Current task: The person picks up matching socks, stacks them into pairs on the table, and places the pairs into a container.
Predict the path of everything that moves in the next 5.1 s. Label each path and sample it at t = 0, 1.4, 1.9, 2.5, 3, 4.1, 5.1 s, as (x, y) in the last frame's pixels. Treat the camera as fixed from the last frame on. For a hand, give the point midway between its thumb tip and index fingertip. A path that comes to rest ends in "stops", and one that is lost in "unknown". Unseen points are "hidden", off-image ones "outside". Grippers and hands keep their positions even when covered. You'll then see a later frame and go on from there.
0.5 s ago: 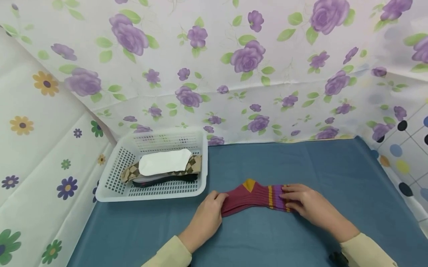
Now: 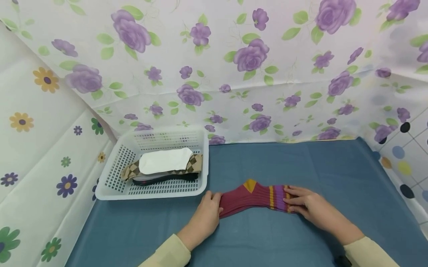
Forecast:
maroon sock with purple and yellow stripes: (257, 195) (258, 198) (259, 200) (254, 191) (244, 183) (171, 150) (158, 156)
left hand: (220, 199) (221, 206) (223, 208) (216, 192) (198, 184) (135, 151) (124, 160)
right hand: (282, 203) (285, 196) (293, 199) (287, 188) (282, 187) (207, 155) (187, 158)

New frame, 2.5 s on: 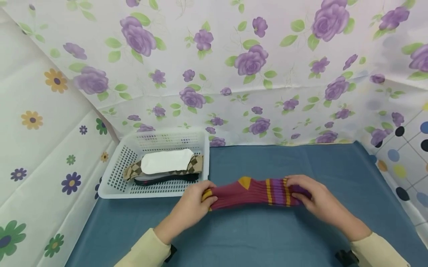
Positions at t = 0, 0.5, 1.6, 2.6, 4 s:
maroon sock with purple and yellow stripes: (253, 191) (243, 183) (173, 150) (160, 156) (162, 159)
left hand: (216, 192) (199, 183) (137, 151) (126, 159) (129, 157)
right hand: (285, 189) (280, 188) (208, 156) (187, 158) (191, 157)

